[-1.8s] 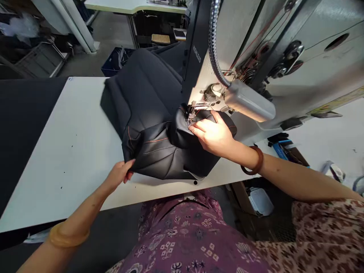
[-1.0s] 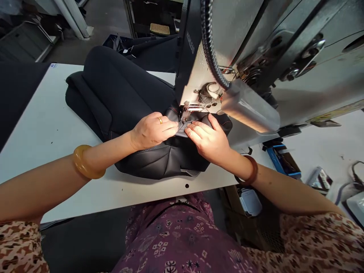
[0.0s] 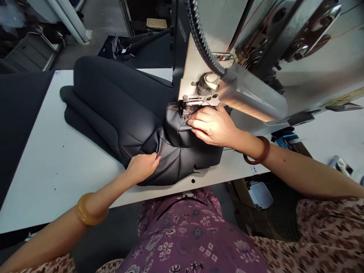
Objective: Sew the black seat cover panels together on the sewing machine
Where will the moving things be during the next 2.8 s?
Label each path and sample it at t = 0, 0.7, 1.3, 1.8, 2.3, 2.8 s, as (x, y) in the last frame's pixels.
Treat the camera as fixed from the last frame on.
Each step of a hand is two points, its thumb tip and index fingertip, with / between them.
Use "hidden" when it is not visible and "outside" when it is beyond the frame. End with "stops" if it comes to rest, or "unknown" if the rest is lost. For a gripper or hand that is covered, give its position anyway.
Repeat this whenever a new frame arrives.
black seat cover: (139, 121) (133, 116) stops
left hand: (155, 155)/(148, 161) (178, 128)/(181, 125) (178, 126)/(182, 123) (175, 128)/(182, 126) (177, 127)/(181, 122) (174, 132)/(182, 125)

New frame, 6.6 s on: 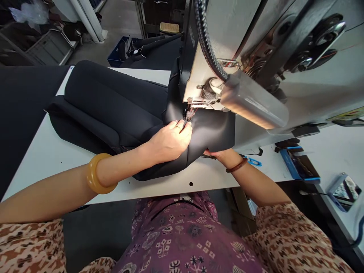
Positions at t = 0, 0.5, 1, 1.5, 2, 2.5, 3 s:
black seat cover: (136, 120) (140, 117) (137, 115) (141, 116) (140, 115) (144, 115) (142, 111)
left hand: (187, 140)/(191, 130) (191, 155)/(190, 133) (188, 156)/(189, 128) (188, 158)/(191, 126) (180, 155)/(193, 124) (171, 144)/(189, 137) (166, 138)/(188, 133)

